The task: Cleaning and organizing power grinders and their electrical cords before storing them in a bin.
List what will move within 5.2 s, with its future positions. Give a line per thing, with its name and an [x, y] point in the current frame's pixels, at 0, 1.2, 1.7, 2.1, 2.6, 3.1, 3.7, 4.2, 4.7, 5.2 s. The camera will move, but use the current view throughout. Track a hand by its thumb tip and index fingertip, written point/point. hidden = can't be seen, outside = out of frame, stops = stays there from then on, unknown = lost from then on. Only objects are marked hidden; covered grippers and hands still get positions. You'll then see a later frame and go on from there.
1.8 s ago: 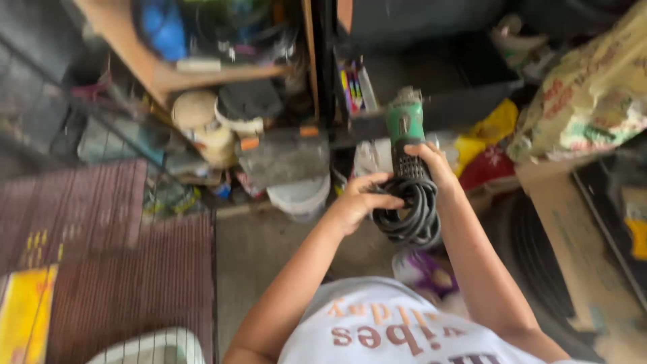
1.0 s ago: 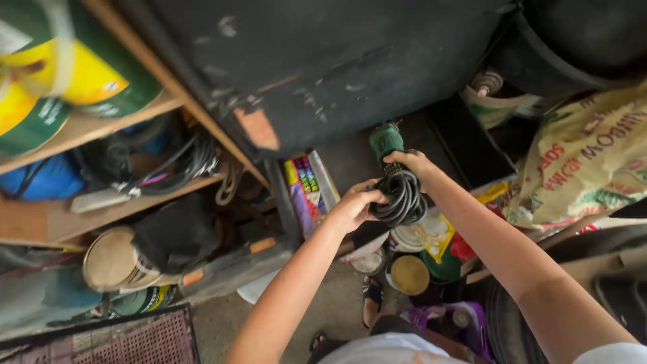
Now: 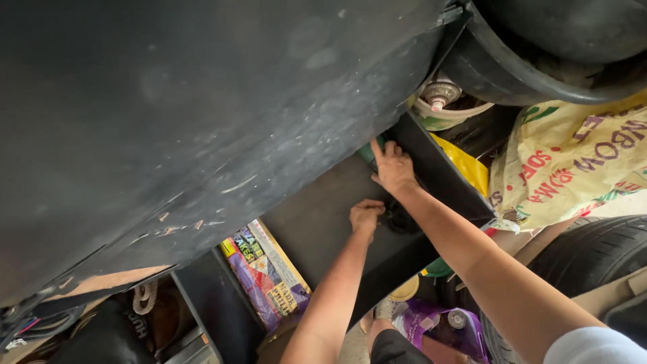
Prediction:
green angle grinder with coiled black cord: [380, 165] [348, 139] [274, 191] [274, 191] [274, 191] hidden hidden hidden hidden hidden
left hand: [383, 209]/[382, 203] [336, 154]/[324, 127] [332, 231]/[306, 206] [339, 279]/[320, 242] [400, 354]/[404, 308] outside outside outside unknown
right hand: [374, 178]/[374, 135] [368, 152]/[369, 137] [354, 213]/[367, 174] [364, 259]/[391, 220] [425, 353]/[482, 341] outside outside unknown

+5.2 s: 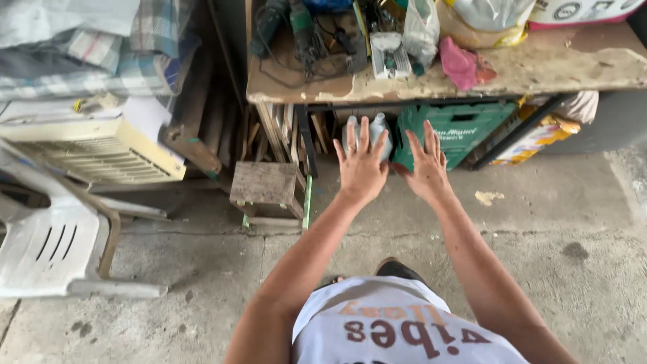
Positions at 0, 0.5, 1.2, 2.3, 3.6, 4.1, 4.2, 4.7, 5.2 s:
dark blue angle grinder: [266, 27] [266, 27] [266, 27] [270, 29] [263, 66] [263, 65] [265, 61] [262, 74] [273, 82]
pink cleaning cloth: [462, 65] [463, 80] [519, 57] [324, 62] [278, 58] [275, 55] [301, 49] [292, 69] [282, 67]
black power cord of the blue grinder: [275, 77] [275, 77] [275, 77] [275, 77] [280, 87] [277, 85] [278, 85] [280, 91] [288, 90]
left hand: [384, 162]/[384, 133] [382, 98]/[369, 79] [308, 34]/[304, 16] [283, 65]/[257, 46] [281, 88]/[257, 78] [278, 90]/[255, 79] [279, 90]/[255, 78] [271, 91]/[253, 83] [270, 86]/[286, 94]
right hand: [392, 166]/[409, 130] [445, 95]/[462, 66] [521, 21]/[514, 20] [321, 58]/[314, 53] [274, 58]/[266, 44] [271, 43]/[270, 35] [290, 32]/[287, 22] [294, 66]/[293, 54] [280, 63]/[278, 48]

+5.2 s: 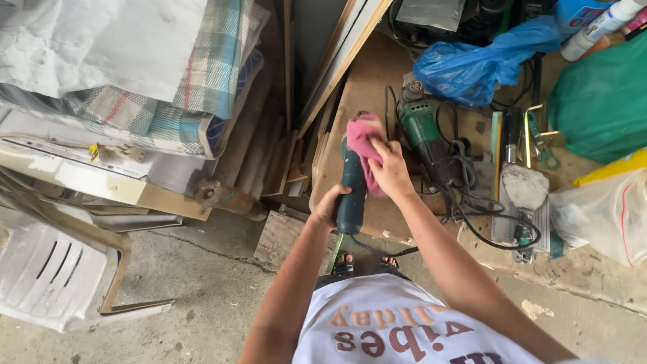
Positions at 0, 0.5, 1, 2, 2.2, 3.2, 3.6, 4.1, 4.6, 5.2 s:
dark blue angle grinder: [353, 180] [341, 181] [328, 180] [352, 191] [354, 189] [344, 185] [347, 184] [338, 174] [329, 186] [335, 183]
pink cleaning cloth: [365, 142] [350, 152] [383, 180] [394, 178] [380, 144] [354, 181] [352, 158] [336, 230] [354, 167] [323, 127]
black power cord of the blue grinder: [384, 253] [375, 249] [406, 253] [401, 255] [406, 257] [409, 218] [378, 256] [411, 213] [409, 209] [394, 239]
left hand: [348, 188]/[363, 192] [329, 176]/[351, 177] [333, 192]/[335, 181] [352, 208]/[359, 198] [351, 203]/[364, 203] [331, 176]/[354, 186] [336, 171]/[353, 178] [312, 167]/[341, 166] [330, 193]/[336, 183] [348, 204]/[330, 174]
right hand: [370, 159]/[373, 137] [360, 170]/[361, 149] [385, 190]/[388, 172] [397, 184]/[392, 176] [390, 161]/[396, 140] [365, 209]/[368, 181] [362, 190]/[354, 162] [367, 234]/[350, 238] [354, 191]/[357, 164] [329, 149]/[328, 131]

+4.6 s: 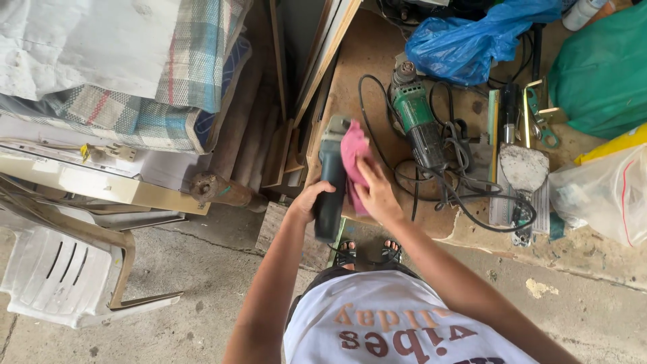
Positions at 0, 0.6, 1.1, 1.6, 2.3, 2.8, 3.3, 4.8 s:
dark blue angle grinder: [331, 180] [335, 178] [321, 178] [317, 172] [353, 155] [350, 140] [372, 151] [372, 151]
pink cleaning cloth: [355, 160] [319, 122] [362, 96] [333, 116] [531, 137] [530, 163] stops
black power cord of the blue grinder: [414, 202] [402, 237] [409, 227] [394, 239] [392, 249] [382, 247] [409, 202] [390, 127]
left hand: [332, 187]/[337, 175] [351, 199]/[330, 168] [331, 199]/[334, 172] [318, 176]/[331, 158] [366, 169]/[340, 152] [364, 161]/[334, 138] [411, 209]/[411, 203] [381, 47]/[385, 33]
right hand: [356, 183]/[358, 155] [327, 143]/[325, 124] [364, 87]/[365, 81] [336, 128]/[334, 107] [519, 160]/[532, 132] [391, 257]/[383, 237] [404, 214]/[410, 202] [417, 192]/[423, 167]

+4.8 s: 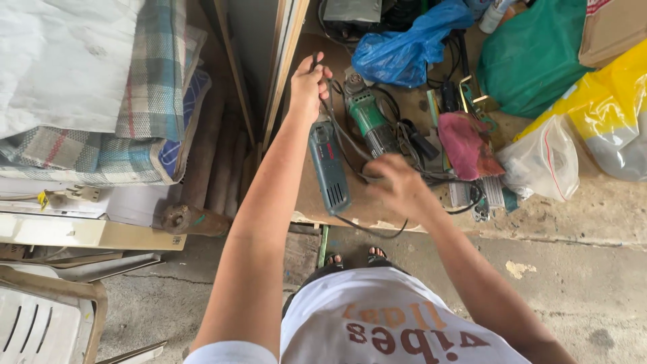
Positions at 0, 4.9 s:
black power cord of the blue grinder: [342, 136] [267, 224]
left hand: [319, 67]/[320, 54] [243, 196]/[253, 186]
right hand: [369, 190]/[370, 167] [452, 156]/[480, 149]

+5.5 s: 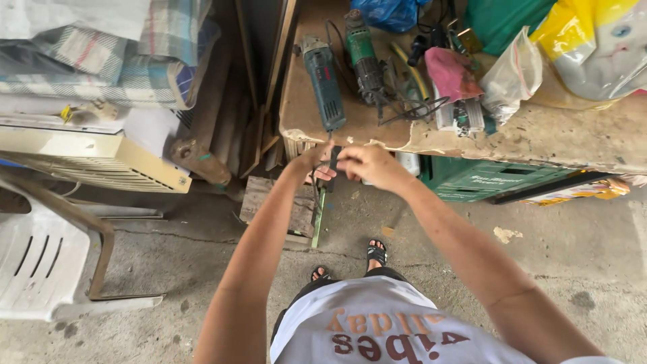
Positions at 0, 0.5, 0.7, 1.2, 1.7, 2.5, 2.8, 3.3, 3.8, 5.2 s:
dark blue angle grinder: [323, 83] [323, 83] [323, 83] [323, 83] [323, 83] [324, 67] [324, 60] [325, 56] [328, 77] [328, 77]
pink cleaning cloth: [451, 74] [451, 74] [444, 78] [474, 13] [353, 169] [344, 156] [344, 150] [383, 215] [384, 213] [543, 319]
black power cord of the blue grinder: [330, 164] [318, 163] [319, 166] [319, 174] [335, 162] [339, 225] [341, 199] [362, 160] [357, 153] [478, 217]
left hand: [331, 146]/[329, 159] [327, 164]/[310, 158] [331, 174]/[325, 172] [321, 180]/[325, 182] [334, 174]/[332, 162] [349, 124]/[326, 92] [345, 118]/[325, 88] [347, 114]/[325, 87] [376, 174]/[379, 180] [417, 131]/[425, 132]
right hand: [341, 167]/[338, 168] [381, 141]/[373, 135] [439, 76]/[445, 60] [480, 49]/[486, 38] [370, 165]/[355, 162] [362, 138]/[345, 135] [342, 125]/[332, 135] [378, 209]/[380, 197] [385, 205]/[382, 194] [526, 316]/[529, 289]

